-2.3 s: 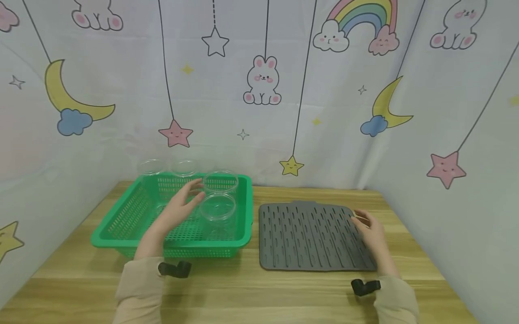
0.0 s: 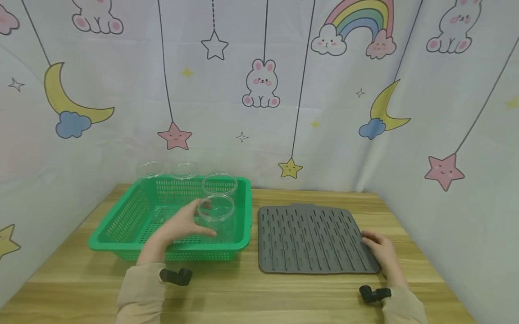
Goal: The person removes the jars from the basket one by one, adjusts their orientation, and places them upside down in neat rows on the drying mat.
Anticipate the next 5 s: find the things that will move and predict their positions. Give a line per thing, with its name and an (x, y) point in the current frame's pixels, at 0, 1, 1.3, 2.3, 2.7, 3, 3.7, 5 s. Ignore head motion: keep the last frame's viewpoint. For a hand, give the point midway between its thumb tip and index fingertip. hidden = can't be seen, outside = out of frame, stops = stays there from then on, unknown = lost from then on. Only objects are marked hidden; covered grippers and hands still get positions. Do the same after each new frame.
wide clear plastic jar: (217, 226) (212, 211) (211, 207) (222, 188) (234, 185) (241, 189) (270, 201) (295, 201)
left hand: (211, 216) (206, 196) (205, 193) (221, 185) (242, 183) (256, 187) (286, 202) (292, 198)
right hand: (356, 233) (358, 232) (358, 233) (360, 220) (356, 204) (346, 195) (319, 192) (311, 197)

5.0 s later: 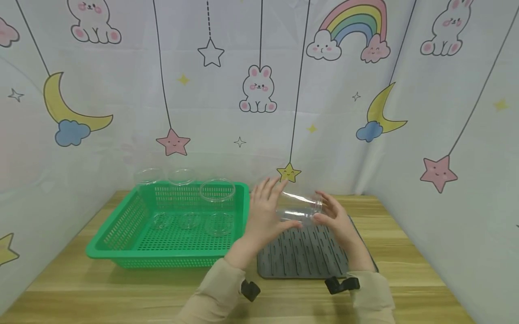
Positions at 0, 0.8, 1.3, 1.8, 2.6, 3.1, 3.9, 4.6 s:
wide clear plastic jar: (293, 204) (293, 190) (290, 192) (289, 193) (307, 193) (316, 193) (331, 204) (342, 212)
left hand: (289, 201) (256, 184) (263, 185) (263, 186) (284, 185) (299, 182) (320, 192) (334, 198)
right hand: (309, 201) (313, 194) (310, 194) (309, 195) (331, 197) (356, 209) (360, 233) (359, 235)

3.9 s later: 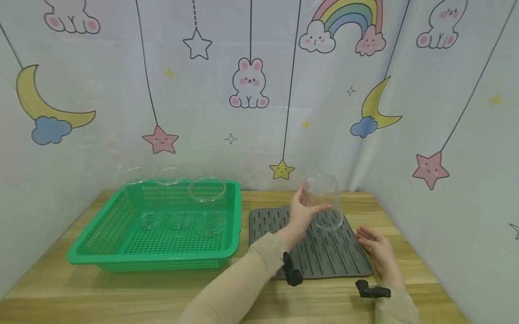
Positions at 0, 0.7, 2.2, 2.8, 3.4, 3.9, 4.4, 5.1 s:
wide clear plastic jar: (324, 202) (336, 209) stops
left hand: (313, 190) (327, 196) (321, 196) (300, 198) (239, 176) (153, 156) (124, 164) (134, 183)

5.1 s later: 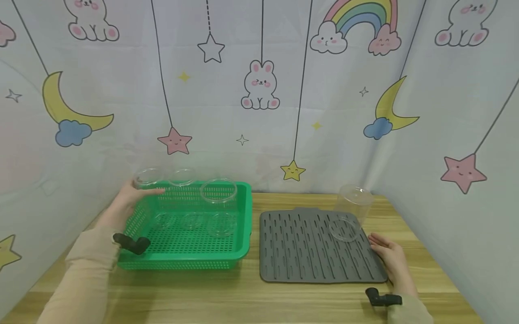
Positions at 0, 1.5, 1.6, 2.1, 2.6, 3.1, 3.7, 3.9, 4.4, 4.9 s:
tall clear plastic jar: (157, 200) (134, 187) (134, 185) (140, 174) (158, 169) (178, 181) (217, 203) (228, 208) (238, 219) (244, 218)
left hand: (149, 181) (134, 170) (134, 168) (141, 156) (160, 155) (193, 169) (238, 198) (249, 205) (262, 216) (266, 218)
right hand: (365, 237) (365, 237) (365, 237) (367, 236) (372, 218) (372, 205) (326, 197) (308, 200) (279, 209) (274, 213)

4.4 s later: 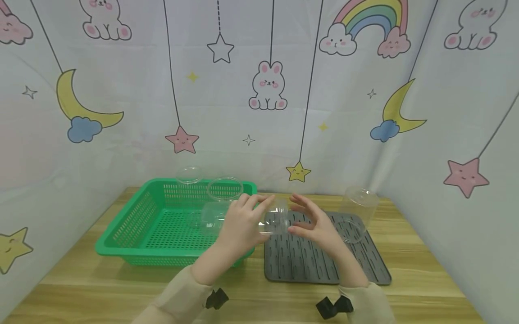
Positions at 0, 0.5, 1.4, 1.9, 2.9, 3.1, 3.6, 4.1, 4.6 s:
tall clear plastic jar: (245, 218) (251, 218) (260, 208) (263, 198) (250, 196) (250, 196) (255, 196) (269, 192) (286, 185)
left hand: (269, 216) (272, 218) (238, 193) (224, 188) (228, 182) (227, 182) (231, 183) (243, 177) (264, 171)
right hand: (285, 209) (280, 213) (290, 208) (294, 204) (279, 207) (278, 206) (283, 207) (295, 203) (330, 192)

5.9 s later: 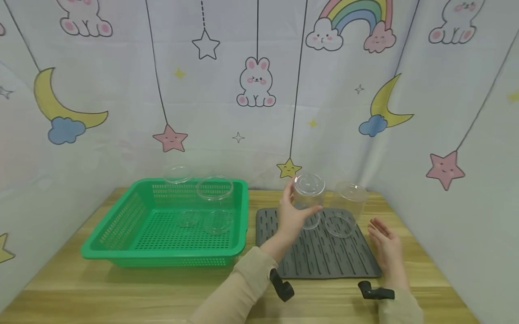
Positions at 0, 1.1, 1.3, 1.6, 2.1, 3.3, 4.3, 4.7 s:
left hand: (304, 189) (308, 193) (308, 191) (308, 189) (309, 188) (301, 186) (260, 179) (211, 168)
right hand: (365, 222) (360, 232) stops

